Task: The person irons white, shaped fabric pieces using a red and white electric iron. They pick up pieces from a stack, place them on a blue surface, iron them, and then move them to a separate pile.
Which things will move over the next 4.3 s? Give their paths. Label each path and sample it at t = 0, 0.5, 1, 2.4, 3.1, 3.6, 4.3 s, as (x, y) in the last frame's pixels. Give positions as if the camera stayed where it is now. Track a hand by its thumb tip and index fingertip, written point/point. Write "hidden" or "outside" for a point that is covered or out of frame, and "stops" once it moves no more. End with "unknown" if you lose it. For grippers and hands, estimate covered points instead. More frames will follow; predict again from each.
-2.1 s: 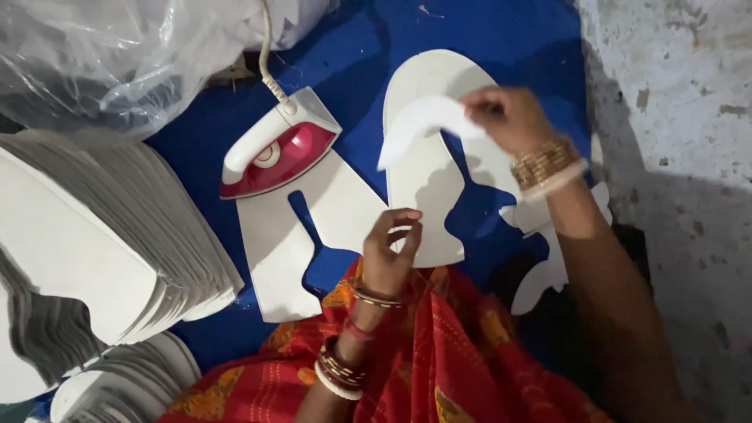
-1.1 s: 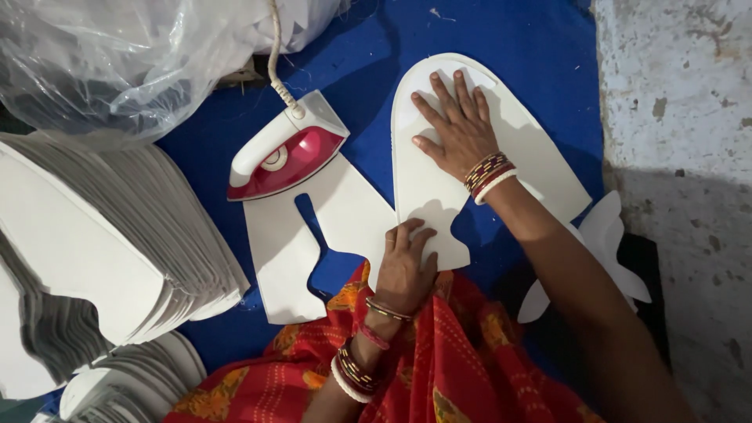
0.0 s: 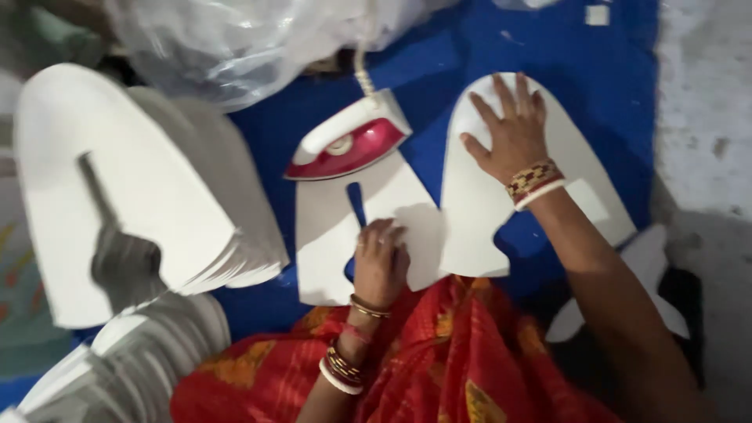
red and white electric iron: (350, 141) (349, 138) (367, 120) (343, 140) (358, 147) (483, 105) (496, 104)
white U-shaped fabric piece: (362, 211) (362, 211) (362, 211) (362, 211) (362, 211) (362, 211) (353, 225)
left hand: (409, 251)/(410, 234) (386, 244)/(344, 212) (389, 244)/(348, 211) (388, 245)/(348, 213) (388, 246)/(349, 213) (383, 251)/(347, 217) (312, 254)/(295, 240)
right hand: (460, 139)/(467, 101) (303, 144)/(335, 119) (324, 141)/(341, 117) (314, 137)/(319, 131) (314, 161)/(338, 141) (453, 88)/(483, 92) (473, 94)/(496, 86)

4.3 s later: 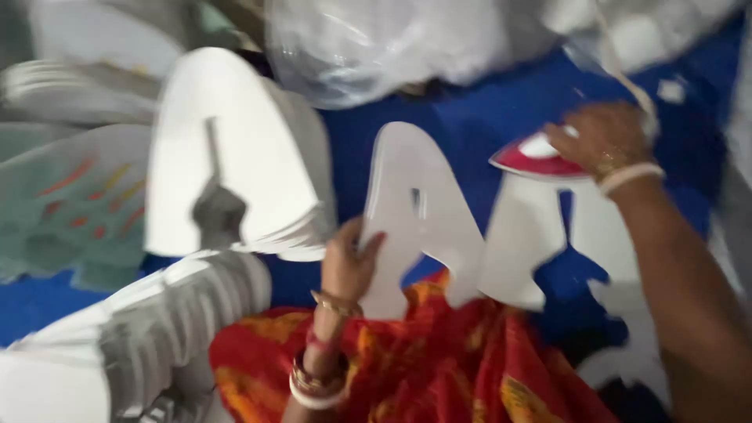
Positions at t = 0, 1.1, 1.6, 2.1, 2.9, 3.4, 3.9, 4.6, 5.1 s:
red and white electric iron: (562, 150) hidden hidden (595, 154) stops
white U-shaped fabric piece: (417, 217) (230, 133) stops
white U-shaped fabric piece: (47, 382) (47, 382) outside (344, 227) (441, 226) (430, 220) stops
small curved white fabric strip: hidden hidden hidden hidden hidden (650, 379) (538, 268) (428, 161) (427, 157)
left hand: (370, 236)/(357, 221) (146, 221)/(74, 199) (54, 389)/(41, 366) (416, 403)/(399, 361) (409, 282)/(374, 242) (406, 266)/(383, 232) (480, 300)/(482, 270) (398, 173)/(394, 160) (397, 165)/(397, 160)

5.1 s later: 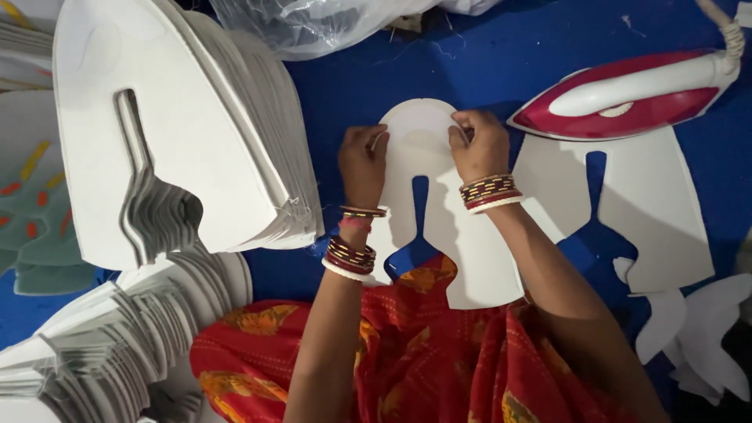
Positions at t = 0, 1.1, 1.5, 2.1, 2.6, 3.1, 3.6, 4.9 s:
red and white electric iron: (625, 98) (633, 66) (621, 91) (664, 92) (677, 112) (678, 111) (647, 98) (601, 114)
left hand: (386, 135)/(386, 128) (556, 278)/(562, 223) (557, 272)/(566, 221) (551, 273)/(560, 226) (549, 274)/(557, 227) (550, 274)/(559, 227) stops
right hand: (452, 129)/(456, 117) (610, 35)/(652, 69) (559, 82)/(614, 77) (617, 55)/(673, 69) (646, 66)/(694, 96) (649, 59)/(694, 93) (612, 55)/(662, 84) (552, 97)/(601, 103)

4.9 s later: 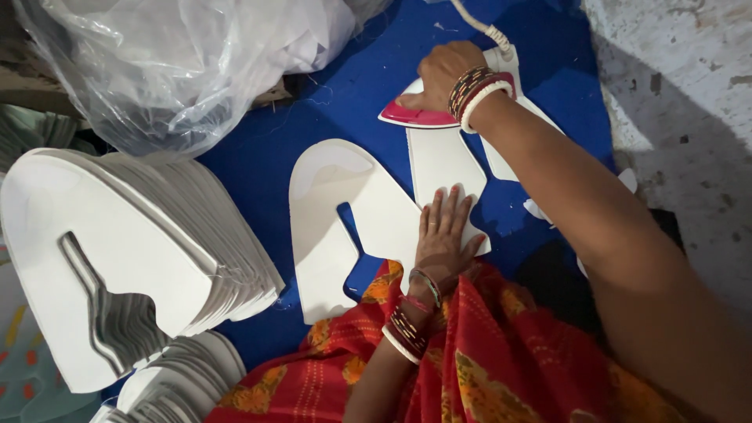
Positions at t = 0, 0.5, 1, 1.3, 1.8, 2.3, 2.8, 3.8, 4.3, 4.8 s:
red and white electric iron: (449, 96) (448, 96) (436, 110) (336, 148) (330, 163) (310, 163) (322, 162) (475, 70) (480, 70) (492, 63)
left hand: (483, 236)/(471, 195) (483, 235)/(470, 195) (478, 233)/(465, 192) (471, 231)/(451, 190) (471, 216)/(443, 174) (433, 181)/(416, 170) (420, 235)/(401, 204) (418, 230)/(394, 197) (373, 214)/(332, 185) (414, 250)/(382, 219)
right hand: (401, 102)/(443, 89) (400, 106)/(438, 89) (390, 121)/(429, 101) (288, 163)/(338, 138) (289, 187)/(311, 167) (380, 188)/(385, 181) (270, 193)/(293, 165) (440, 44)/(464, 51) (449, 35)/(472, 45) (459, 23)/(482, 33)

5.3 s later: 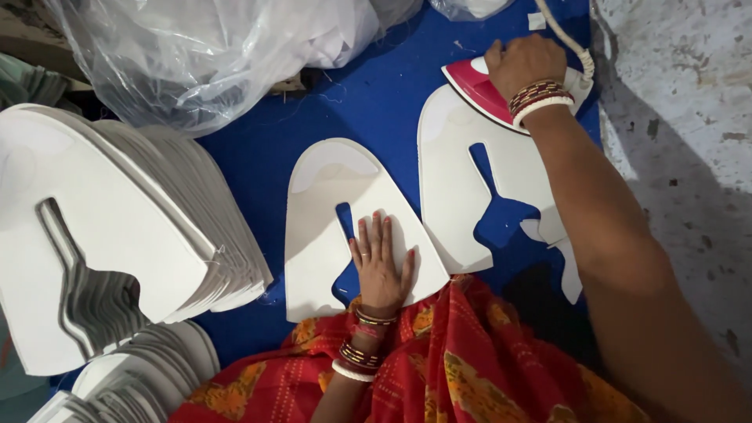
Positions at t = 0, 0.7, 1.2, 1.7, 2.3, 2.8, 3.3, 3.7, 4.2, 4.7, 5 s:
red and white electric iron: (515, 90) (497, 108) (510, 113) (395, 122) (345, 162) stops
white U-shaped fabric piece: (484, 165) (484, 165) (484, 165) (484, 165) (484, 165) (475, 140) (265, 199) (96, 247) (64, 281) stops
left hand: (411, 250)/(385, 217) (409, 249)/(383, 216) (411, 248)/(384, 215) (401, 249)/(372, 217) (412, 248)/(385, 221) (398, 244)/(370, 219) (298, 374)/(281, 342) outside outside outside outside
right hand: (496, 44)/(513, 66) (472, 69)/(491, 89) (494, 68)/(511, 88) (353, 101)/(380, 111) (369, 164)/(370, 138) (531, 125)/(540, 116) unknown

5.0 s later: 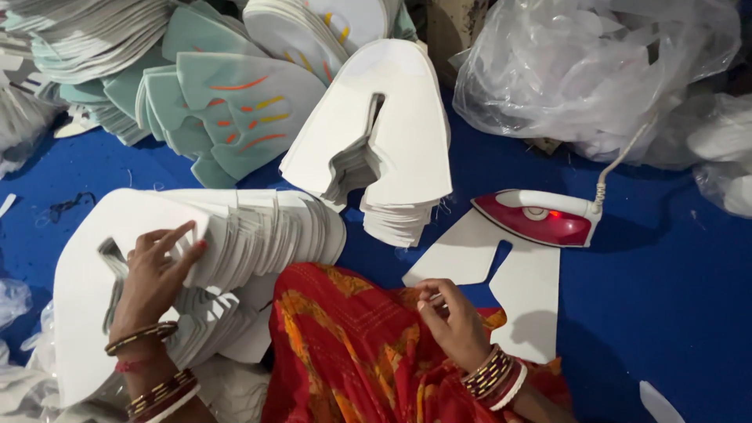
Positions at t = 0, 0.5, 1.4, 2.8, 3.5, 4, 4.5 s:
white U-shaped fabric piece: (120, 270) (104, 273) (723, 334) (725, 350) stops
small curved white fabric strip: hidden hidden hidden outside outside (637, 406) (710, 312)
left hand: (211, 253)/(192, 228) (207, 248)/(187, 228) (568, 408)/(603, 394) outside outside (631, 404)/(638, 371) (610, 377)/(616, 327)
right hand: (420, 305)/(419, 289) (415, 311)/(414, 294) outside outside outside outside (739, 353)/(745, 350)

